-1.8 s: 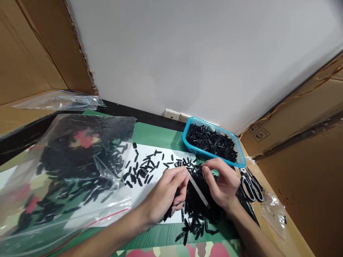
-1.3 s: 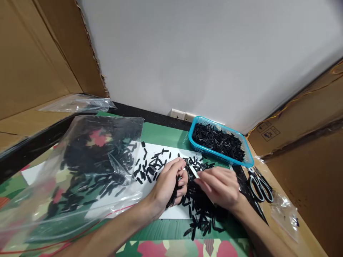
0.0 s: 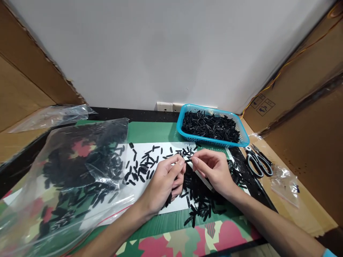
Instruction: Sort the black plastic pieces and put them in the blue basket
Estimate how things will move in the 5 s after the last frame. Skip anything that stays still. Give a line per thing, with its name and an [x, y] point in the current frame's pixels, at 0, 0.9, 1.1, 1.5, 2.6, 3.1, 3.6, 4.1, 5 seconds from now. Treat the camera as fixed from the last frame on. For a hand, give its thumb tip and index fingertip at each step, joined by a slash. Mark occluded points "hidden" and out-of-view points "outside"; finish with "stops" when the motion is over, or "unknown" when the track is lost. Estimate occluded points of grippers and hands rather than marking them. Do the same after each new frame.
handful of black plastic pieces: [169, 197] [169, 195] [169, 195] [167, 193] [169, 195] [174, 197] [175, 205] [174, 195] [170, 196]
left hand: [186, 158]/[183, 173] [184, 158]/[183, 166] [185, 157]/[183, 166] [181, 157]/[182, 167] [181, 156]/[183, 169] [180, 156]/[188, 166] [182, 160]/[194, 165] [183, 156]/[191, 167] [186, 159]/[185, 170]
right hand: [190, 159]/[190, 162] [190, 162]/[189, 163] [193, 165]/[189, 167] [204, 146]/[203, 150] [210, 148]/[208, 147] [184, 180]/[180, 179] [182, 193]/[179, 194] [187, 179]/[185, 181] [192, 163]/[192, 162]

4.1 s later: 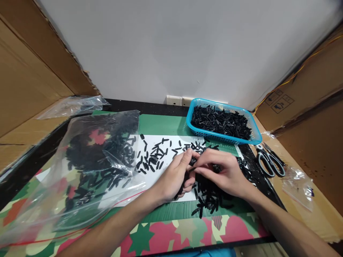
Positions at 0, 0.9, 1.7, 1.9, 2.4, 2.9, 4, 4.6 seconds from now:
long white flat stick tool: [205, 169] [205, 169] [205, 169] [209, 170] [205, 149] [221, 155] [235, 144] [237, 148]
left hand: [193, 148]/[200, 160] [196, 151]/[194, 162] [196, 151]/[195, 164] [194, 149]/[193, 161] [194, 150]/[189, 160] [191, 148]/[186, 161] [197, 154]/[190, 167] [197, 153]/[192, 164]
right hand: [196, 170]/[194, 172] [202, 156]/[201, 155] [201, 156]/[200, 155] [201, 161]/[205, 162] [207, 155]/[211, 159] [219, 149]/[210, 141] [222, 147]/[220, 150] [216, 153]/[216, 155]

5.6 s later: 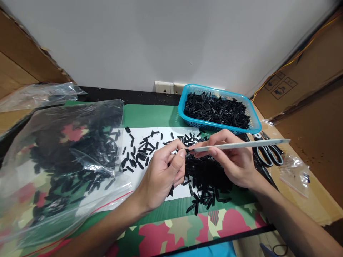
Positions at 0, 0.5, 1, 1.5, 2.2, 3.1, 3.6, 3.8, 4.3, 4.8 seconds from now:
long white flat stick tool: [241, 145] [248, 161] [245, 151] [238, 149] [245, 167] [229, 194] [228, 197] [244, 180] [248, 159] [249, 165]
handful of black plastic pieces: [171, 191] [173, 191] [175, 191] [174, 189] [167, 184] [171, 184] [167, 183] [167, 182] stops
small black plastic piece: [188, 150] [190, 151] [190, 149] [191, 149] [190, 157] [192, 149] [191, 153] [192, 149] [190, 148] [191, 151]
right hand: [208, 152]/[208, 151] [199, 158]/[206, 160] [200, 154]/[210, 158] [202, 152]/[212, 155] [204, 167]/[213, 173] [206, 160]/[200, 171] [203, 160]/[198, 171] [208, 151]/[208, 159] [203, 158]/[215, 159] [203, 160]/[210, 165]

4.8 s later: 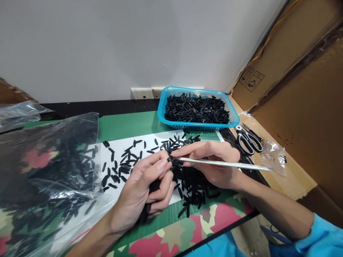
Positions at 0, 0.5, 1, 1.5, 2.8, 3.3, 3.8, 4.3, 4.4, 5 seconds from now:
long white flat stick tool: [224, 163] [216, 204] [207, 162] [189, 166] [187, 179] stops
small black plastic piece: hidden hidden hidden hidden hidden hidden hidden [162, 178] [169, 165] [171, 157]
left hand: [170, 157]/[161, 177] [171, 155]/[165, 172] [173, 157]/[165, 174] [171, 158]/[163, 175] [171, 158]/[168, 177] [166, 152]/[169, 167] [158, 153]/[164, 168] [167, 156]/[168, 168] stops
right hand: [183, 167]/[190, 170] [188, 165]/[174, 168] [189, 144]/[186, 149] [187, 147]/[177, 149] [181, 166]/[171, 167] [203, 124]/[199, 120] [157, 206]/[149, 198] [172, 179]/[164, 185] [177, 167]/[170, 171] [176, 159]/[172, 156]

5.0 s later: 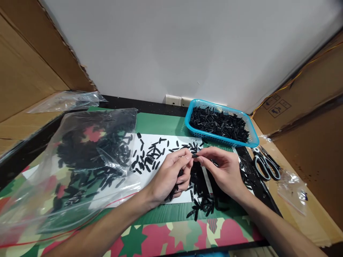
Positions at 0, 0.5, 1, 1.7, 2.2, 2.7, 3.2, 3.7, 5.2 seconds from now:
small black plastic piece: hidden hidden hidden hidden hidden hidden [188, 170] [195, 156] [196, 156]
left hand: [194, 153]/[189, 165] [194, 152]/[190, 163] [196, 155]/[190, 163] [192, 153]/[189, 166] [188, 150]/[189, 164] [186, 153]/[190, 166] [195, 157]/[190, 169] [192, 153]/[189, 170] [197, 154]/[188, 170]
right hand: [198, 159]/[195, 155] [197, 158]/[197, 156] [199, 156]/[195, 151] [230, 141]/[228, 133] [186, 182]/[183, 177] [184, 185]/[181, 185] [192, 172]/[191, 175] [198, 155]/[197, 156] [201, 162]/[196, 163]

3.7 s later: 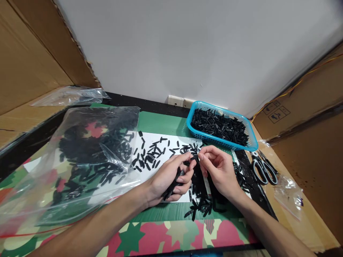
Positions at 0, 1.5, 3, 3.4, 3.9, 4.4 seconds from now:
handful of black plastic pieces: [174, 183] [177, 190] [180, 185] [182, 184] [190, 183] hidden
left hand: [193, 153]/[190, 170] [198, 154]/[189, 169] [199, 155]/[187, 171] [199, 156]/[192, 172] [198, 164]/[189, 177] [199, 160]/[189, 175]
right hand: [198, 155]/[198, 157] [201, 162]/[197, 163] [205, 159]/[203, 161] [202, 162]/[198, 163] [204, 166]/[201, 176] [209, 158]/[206, 165]

